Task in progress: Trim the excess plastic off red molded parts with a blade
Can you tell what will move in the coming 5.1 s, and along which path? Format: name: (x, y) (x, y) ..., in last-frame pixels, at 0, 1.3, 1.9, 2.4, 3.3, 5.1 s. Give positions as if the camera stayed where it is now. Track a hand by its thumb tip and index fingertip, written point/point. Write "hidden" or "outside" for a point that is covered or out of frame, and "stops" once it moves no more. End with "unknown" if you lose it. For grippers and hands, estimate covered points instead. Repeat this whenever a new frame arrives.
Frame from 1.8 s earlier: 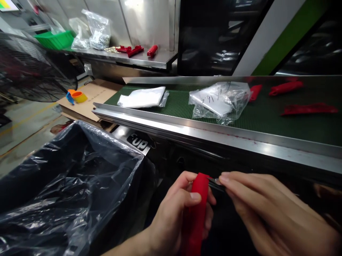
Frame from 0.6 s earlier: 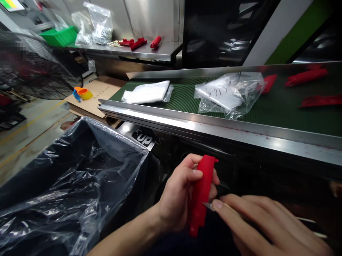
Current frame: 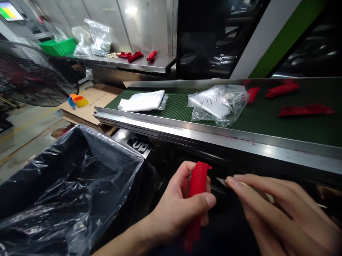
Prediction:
red molded plastic part: (196, 203) (198, 212) (202, 216) (203, 219) (205, 223) (262, 104)
slim trimming blade: hidden (225, 188) (229, 190) (231, 189) (245, 191) hidden
left hand: (220, 197)/(205, 181) (215, 209)/(219, 204) (216, 210)/(231, 222) (216, 207)/(236, 229) (212, 197)/(228, 229) (291, 108)/(280, 100)

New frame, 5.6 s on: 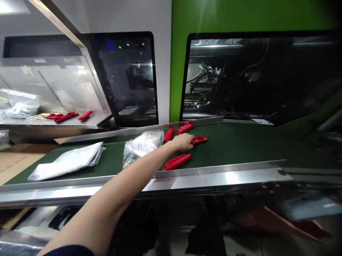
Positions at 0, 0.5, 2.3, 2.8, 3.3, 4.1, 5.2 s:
red molded plastic part: (198, 140) (171, 249) outside outside outside outside outside
left hand: (197, 146)/(195, 140) (169, 221)/(174, 197) outside (105, 253)/(118, 246) outside outside outside

